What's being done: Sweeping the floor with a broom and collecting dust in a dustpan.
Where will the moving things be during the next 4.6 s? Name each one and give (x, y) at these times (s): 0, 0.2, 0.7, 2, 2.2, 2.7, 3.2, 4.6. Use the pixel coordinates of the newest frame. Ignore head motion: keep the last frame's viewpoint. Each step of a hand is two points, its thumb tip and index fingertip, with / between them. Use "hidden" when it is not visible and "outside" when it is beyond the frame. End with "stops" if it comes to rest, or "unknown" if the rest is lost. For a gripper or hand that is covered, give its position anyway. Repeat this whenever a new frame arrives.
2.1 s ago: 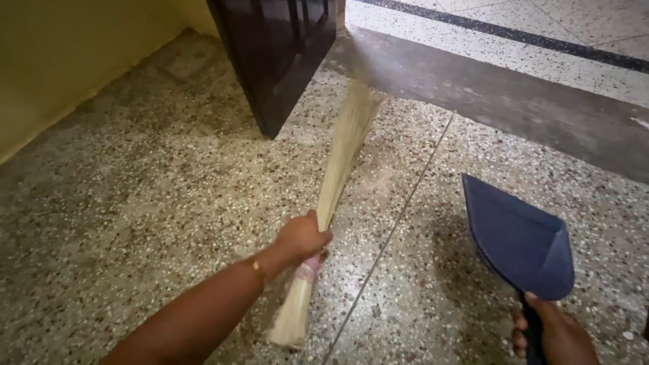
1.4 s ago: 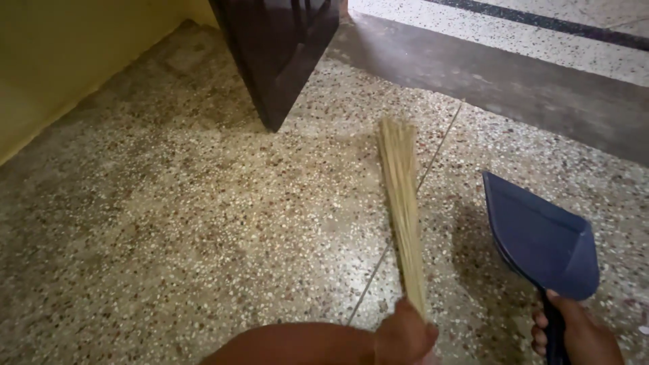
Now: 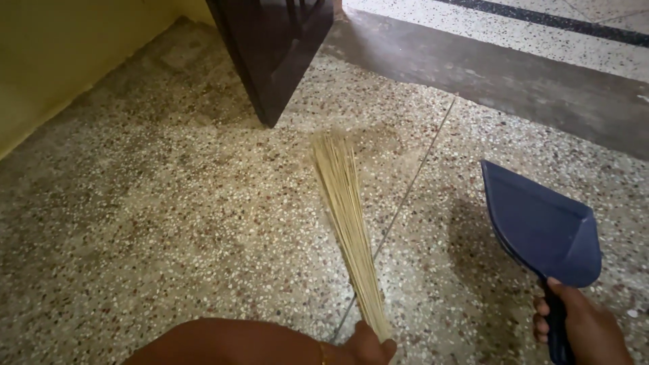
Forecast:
straw hand broom: hidden (372, 278) (360, 224) (347, 214) (343, 293) (319, 199) (318, 221) (488, 272)
blue plastic dustpan: (542, 230) (538, 230) (539, 229) (565, 231) (565, 232) (562, 226) (552, 236) (554, 258)
right hand: (554, 283)/(545, 300) (549, 282)/(540, 293) (548, 282)/(540, 295) (569, 287)/(560, 299) (568, 287)/(563, 296) (567, 285)/(559, 298) (557, 290)/(548, 303) (550, 317)/(542, 329)

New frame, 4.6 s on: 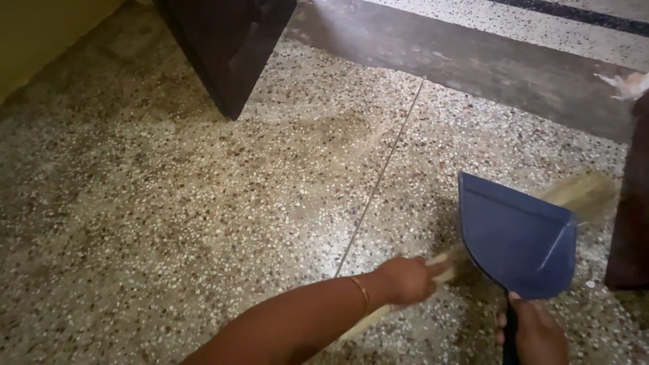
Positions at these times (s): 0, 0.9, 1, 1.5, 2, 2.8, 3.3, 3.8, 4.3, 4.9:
straw hand broom: (456, 258) (451, 208) (422, 194) (447, 205) (423, 175) (234, 119) (260, 133) (248, 125) (266, 116) (269, 85)
blue plastic dustpan: (517, 239) (531, 213) (538, 224) (548, 182) (538, 160) (524, 156) (496, 134) (465, 110) (443, 137) (459, 143)
left hand: (435, 290)/(453, 264) (444, 238)/(439, 230) (424, 213)/(420, 187) (440, 233)/(438, 202) (427, 192)/(417, 153) (243, 142)/(233, 141) (240, 155)/(239, 133) (241, 146)/(234, 128) (262, 133)/(251, 116) (265, 97)/(255, 90)
right hand: (514, 296)/(507, 308) (523, 273)/(511, 281) (529, 282)/(517, 287) (534, 237)/(524, 240) (523, 213)/(514, 219) (532, 206)/(531, 226) unknown

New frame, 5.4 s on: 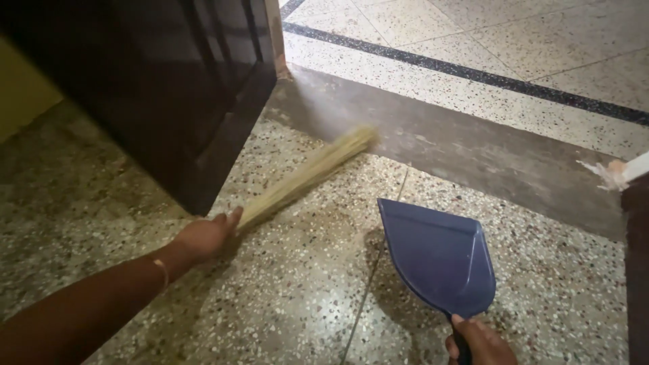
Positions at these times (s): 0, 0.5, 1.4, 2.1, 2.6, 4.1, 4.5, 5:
straw hand broom: (266, 206) (256, 166) (291, 192) (351, 177) (326, 178) (291, 251) (260, 223) (274, 255)
blue plastic dustpan: (441, 260) (465, 274) (445, 252) (477, 288) (475, 292) (462, 284) stops
left hand: (235, 239)/(236, 209) (259, 185)/(247, 166) (250, 220)/(257, 193) (337, 179)/(333, 181) (283, 194)/(299, 174) (266, 292)/(265, 251) (247, 267)/(239, 239) (255, 299)/(247, 272)
right hand: (459, 319)/(458, 339) (475, 361)/(476, 356) (456, 320)/(453, 330) (488, 354)/outside (492, 355)/outside (483, 362)/(481, 359) outside/(480, 349) (477, 364)/(473, 352)

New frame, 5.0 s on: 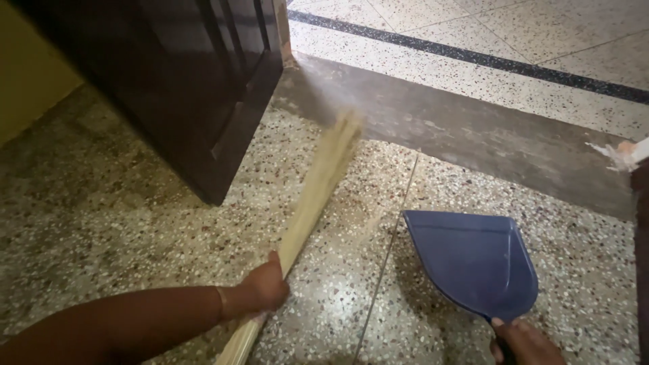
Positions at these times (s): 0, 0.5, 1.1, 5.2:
straw hand broom: (294, 241) (285, 199) (329, 172) (505, 205)
blue plastic dustpan: (475, 266) (477, 254) (501, 257) hidden
left hand: (279, 283)/(268, 258) (292, 232)/(274, 215) (329, 199)/(310, 177) (506, 216)/(501, 204)
right hand: (494, 338)/(491, 327) (495, 307)/(505, 329) (522, 314)/(528, 337) unknown

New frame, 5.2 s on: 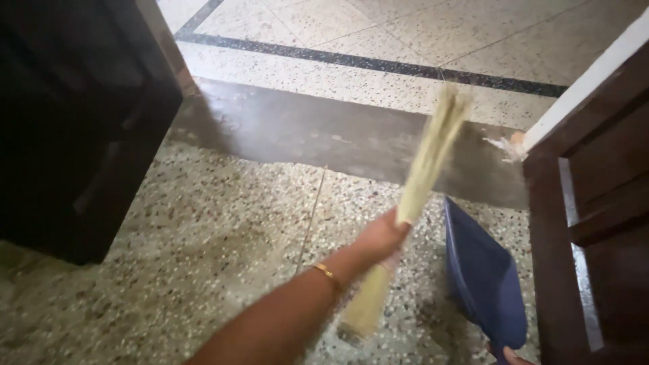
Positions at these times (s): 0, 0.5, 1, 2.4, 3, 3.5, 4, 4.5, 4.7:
straw hand broom: (408, 213) (423, 252) (442, 253) (415, 323) (372, 297) (362, 305) (289, 220) (148, 231) (173, 239)
blue plastic dustpan: hidden (487, 268) hidden (470, 245) (463, 240) (451, 248) (447, 235) (437, 253) (445, 259)
left hand: (408, 225)/(406, 212) (430, 262)/(427, 252) (450, 280)/(435, 264) (404, 364)/(397, 340) (357, 338)/(344, 313) (356, 348)/(348, 317) (285, 272)/(274, 240) (153, 255)/(136, 241) (168, 269)/(157, 253)

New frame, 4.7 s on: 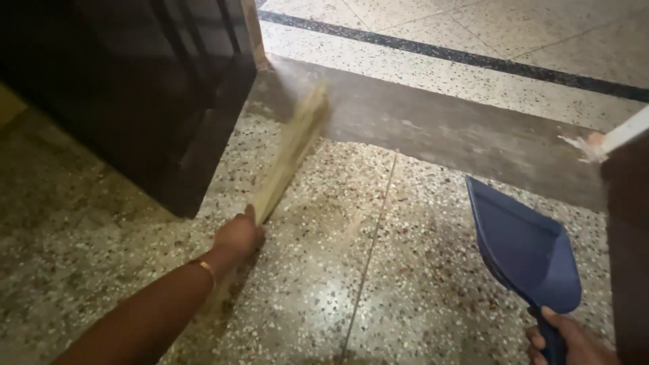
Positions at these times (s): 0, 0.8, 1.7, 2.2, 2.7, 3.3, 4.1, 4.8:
straw hand broom: (264, 203) (249, 205) (281, 211) (324, 237) (253, 231) (314, 263) (249, 276) (319, 298)
blue plastic dustpan: (525, 251) (521, 250) (505, 250) (507, 252) (507, 252) (497, 250) stops
left hand: (260, 229)/(249, 214) (245, 226)/(237, 209) (269, 239)/(262, 213) (284, 265)/(288, 237) (247, 261)/(233, 240) (291, 314)/(290, 279) (232, 322)/(223, 295) (283, 353)/(285, 313)
right hand: (540, 311)/(539, 342) (537, 310)/(535, 339) (523, 306)/(523, 337) (527, 307)/(523, 325) (526, 308)/(525, 330) (516, 306)/(515, 334) (519, 308)/(517, 333) (514, 305)/(514, 328)

